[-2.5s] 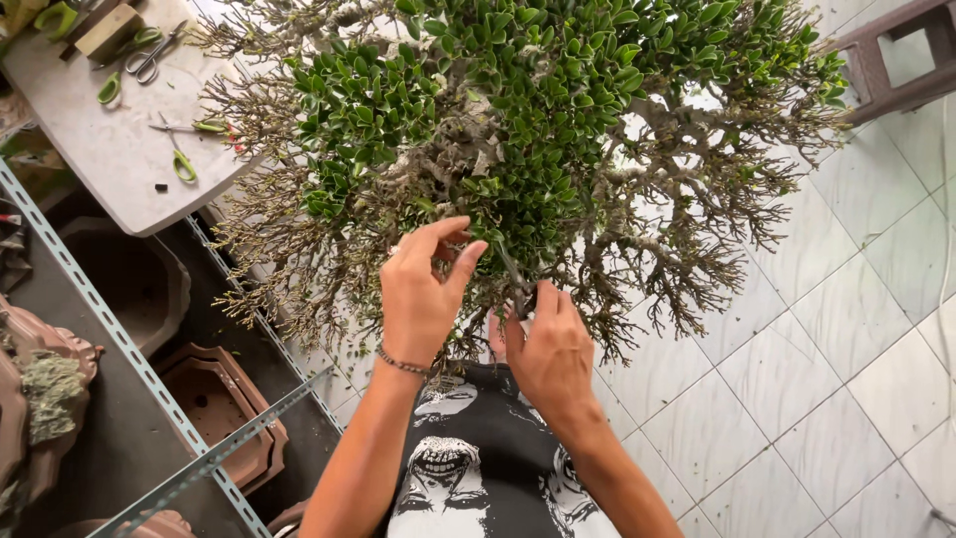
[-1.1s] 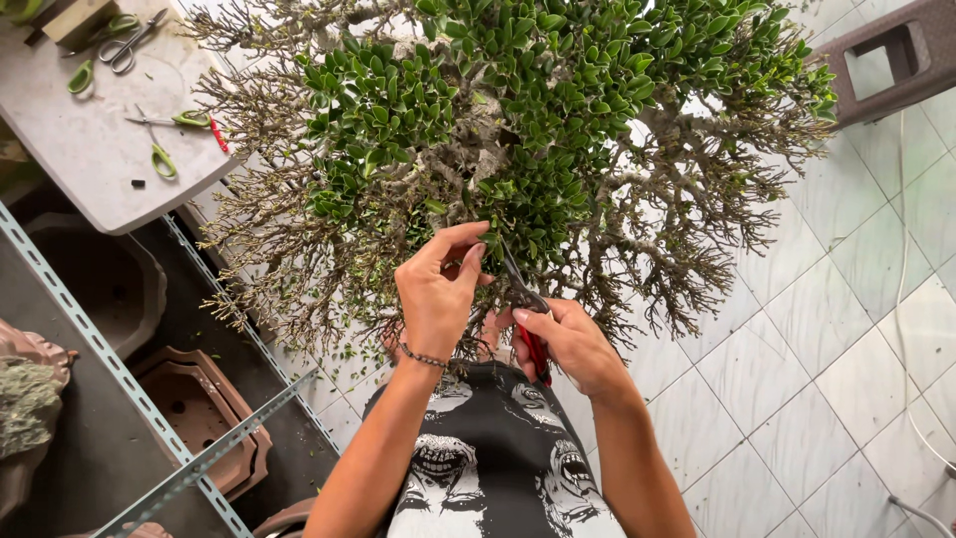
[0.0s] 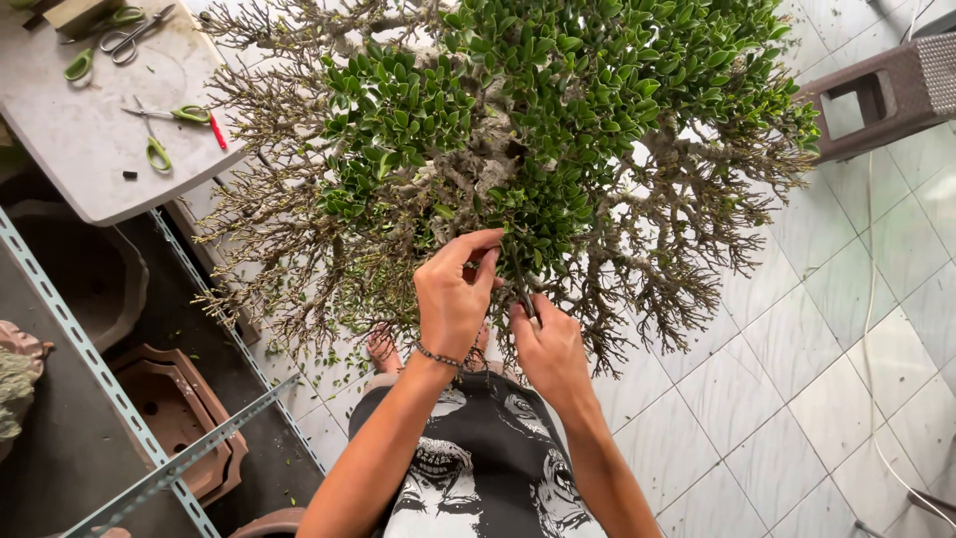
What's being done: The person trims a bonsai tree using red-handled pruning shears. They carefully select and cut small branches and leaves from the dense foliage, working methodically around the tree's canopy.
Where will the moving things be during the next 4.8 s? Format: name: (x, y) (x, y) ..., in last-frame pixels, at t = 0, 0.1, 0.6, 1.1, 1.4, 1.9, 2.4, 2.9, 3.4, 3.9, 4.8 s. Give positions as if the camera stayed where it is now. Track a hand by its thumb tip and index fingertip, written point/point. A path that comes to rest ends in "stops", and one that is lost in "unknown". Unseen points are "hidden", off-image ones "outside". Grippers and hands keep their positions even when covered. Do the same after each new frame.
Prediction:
red-handled pruning shears: (526, 300) (525, 302) (546, 300) (540, 293) (530, 293) (537, 300) (535, 300) (538, 320) (534, 323) (519, 298) (503, 287)
left hand: (493, 250)/(502, 233) (492, 251)/(501, 235) (504, 252)/(496, 233) (497, 248)/(498, 238) (495, 247)/(496, 240) (496, 250)/(499, 233) (502, 242)/(498, 231) (508, 231)/(494, 229) (509, 232)/(490, 227) (484, 234)/(482, 227) (476, 242)/(474, 230)
right hand: (519, 311)/(510, 319) (519, 313)/(509, 320) (543, 317)/(555, 295) (530, 307)/(539, 298) (516, 301)/(519, 333) (532, 304)/(535, 310) (528, 303)/(531, 309) (528, 328)/(532, 330) (525, 330)/(525, 334) (507, 307)/(503, 315) (489, 296)/(485, 319)

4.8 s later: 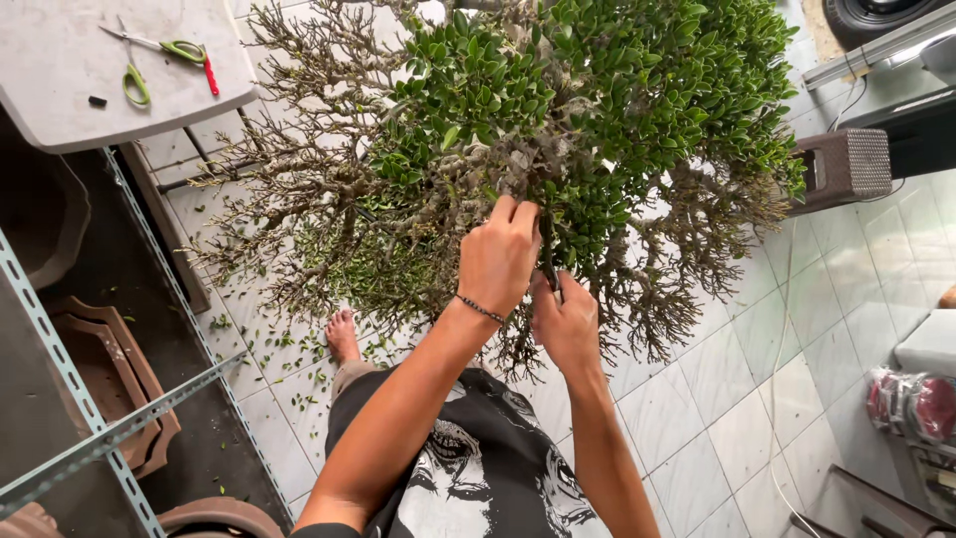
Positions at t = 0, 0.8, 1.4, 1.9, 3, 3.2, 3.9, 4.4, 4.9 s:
red-handled pruning shears: (551, 275) (537, 277) (528, 273) (524, 267) (583, 271) (605, 271) (598, 260) stops
left hand: (531, 228)/(532, 217) (471, 272)/(479, 266) (281, 354)/(283, 348) (264, 411)/(265, 408) (274, 425)/(272, 423) (267, 433)/(265, 426) (274, 437)/(273, 429) (281, 449)/(284, 442) (282, 452)/(285, 448)
right hand: (538, 282)/(527, 303) (529, 272)/(514, 290) (522, 260)/(502, 269) (511, 266)/(502, 279) (584, 285)/(603, 266) (599, 290)/(623, 263) (613, 289)/(621, 260) (610, 272)/(626, 254) (622, 283)/(623, 247)

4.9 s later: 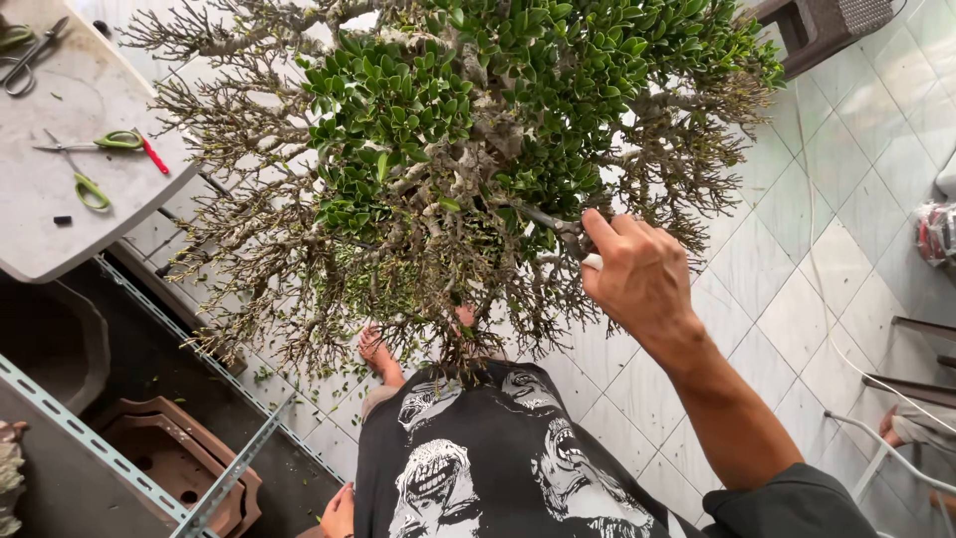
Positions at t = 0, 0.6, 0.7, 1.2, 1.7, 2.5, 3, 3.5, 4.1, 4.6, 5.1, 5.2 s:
red-handled pruning shears: (575, 236) (606, 262) (596, 273) (624, 267) (603, 240) (580, 245) (589, 242) (586, 245) (616, 279) (618, 337) (641, 340) (631, 338)
left hand: (347, 488)/(349, 482) (367, 372)/(352, 361) (442, 305)/(439, 283) (509, 196)/(518, 182) (519, 194)/(518, 191) (500, 199)/(503, 200) (502, 200)/(504, 195) (507, 200)/(512, 195) (508, 204)/(510, 180) (493, 191)/(496, 186) (496, 196)/(488, 204) (478, 193)/(462, 214)
right hand: (602, 258)/(591, 221) (601, 263)/(574, 274) (596, 271)/(562, 293) (622, 276)/(604, 273) (593, 235)/(591, 268) (577, 233)/(559, 269) (586, 227)/(590, 273) (575, 236)/(566, 276) (614, 294)/(635, 330) (615, 348)/(631, 382) (631, 340)/(639, 383) (619, 341)/(630, 383)

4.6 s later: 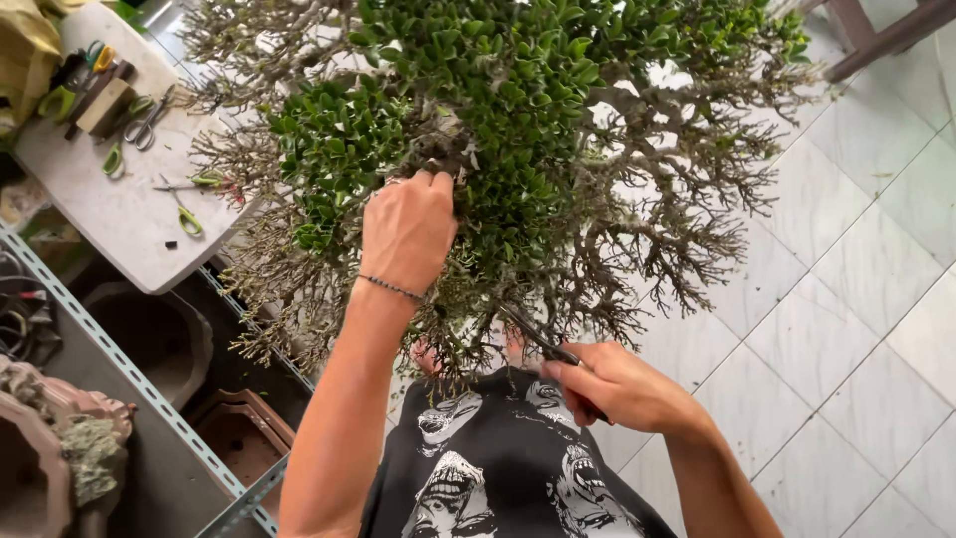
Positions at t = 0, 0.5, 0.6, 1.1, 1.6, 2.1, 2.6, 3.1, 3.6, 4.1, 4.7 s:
red-handled pruning shears: (556, 356) (575, 359) (565, 357) (534, 363) (552, 350) (547, 310) (505, 278) (507, 270) (521, 273) (526, 262) (501, 263)
left hand: (432, 208)/(440, 203) (413, 216)/(410, 224) (388, 215)/(386, 234) (450, 207)/(440, 208) (438, 215)/(443, 220) (461, 303)/(455, 318) (466, 233)/(468, 228) (458, 237)/(465, 228) (456, 239)/(467, 228) (455, 241)/(464, 211) (450, 242)/(459, 213)
right hand: (549, 367)/(568, 404) (561, 359)/(571, 406) (549, 360)/(562, 405) (524, 369)/(519, 392) (538, 353)/(545, 396) (533, 321)/(540, 353) (492, 289)/(491, 315) (490, 273)/(495, 310) (508, 275)/(498, 302) (518, 267)/(520, 301) (486, 263)/(491, 297)

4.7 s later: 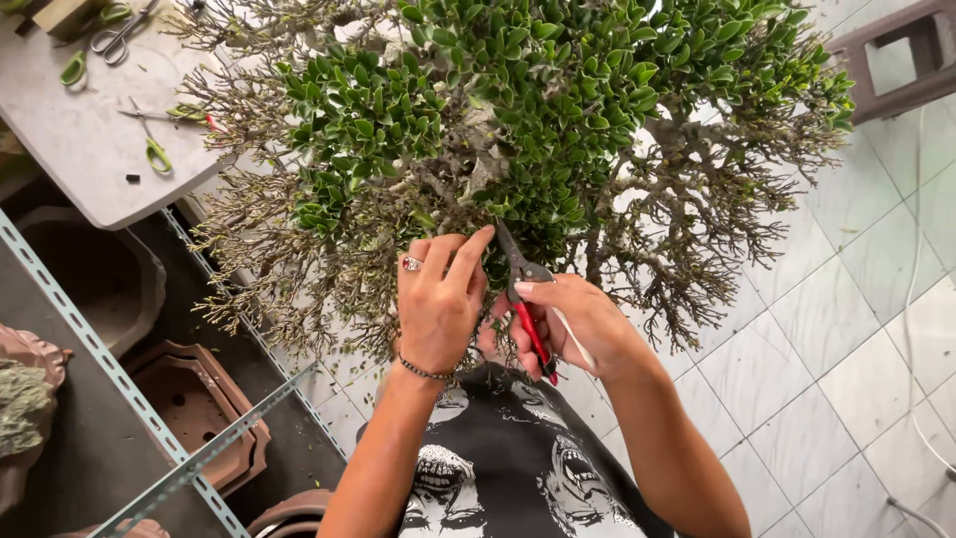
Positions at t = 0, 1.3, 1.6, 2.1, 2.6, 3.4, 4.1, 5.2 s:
red-handled pruning shears: (530, 290) (563, 278) (584, 252) (570, 225) (564, 226) (562, 217) (568, 265) (575, 263)
left hand: (475, 255)/(492, 227) (466, 257)/(475, 218) (468, 260)/(487, 217) (467, 258)/(485, 229) (463, 256)/(481, 228) (467, 256)/(485, 224) (492, 218)/(494, 211) (491, 215)/(492, 202)
right hand: (515, 287)/(513, 323) (554, 288)/(534, 307) (575, 270)/(581, 252) (575, 238)/(593, 246) (576, 240)/(575, 237) (578, 239)/(584, 220) (565, 295)/(586, 255) (570, 287)/(575, 258)

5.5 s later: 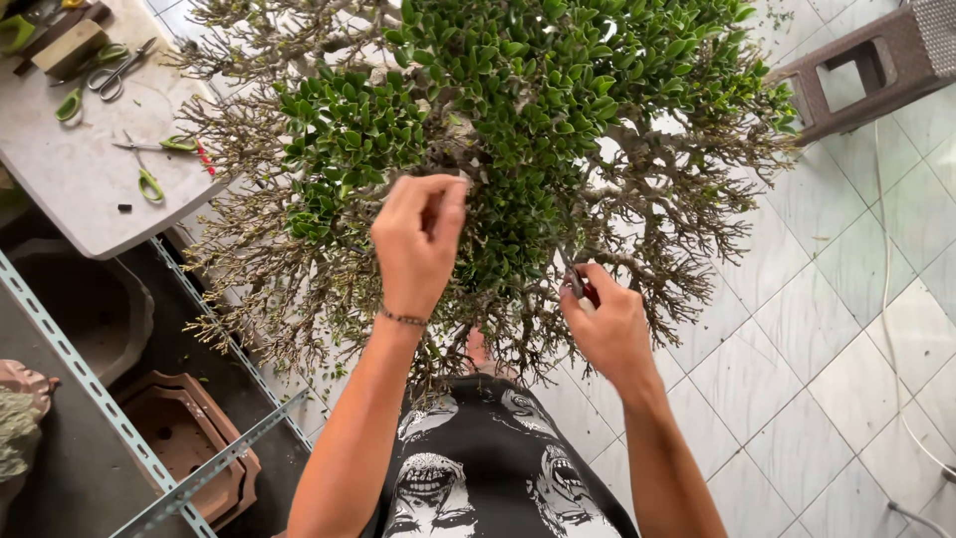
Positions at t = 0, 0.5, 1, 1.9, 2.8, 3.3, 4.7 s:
red-handled pruning shears: (577, 284) (555, 318) (551, 351) (537, 337) (535, 340) (539, 333) (543, 334)
left hand: (457, 187)/(460, 187) (484, 332)/(485, 309) (524, 267)/(502, 259) (514, 267)/(509, 260) (509, 268)/(508, 267) (503, 270)/(502, 267) (517, 267)/(505, 258)
right hand: (563, 296)/(562, 284) (554, 351)/(564, 324) (537, 359)/(537, 352) (519, 340)/(516, 357) (523, 340)/(511, 352) (542, 325)/(513, 338) (540, 331)/(523, 349)

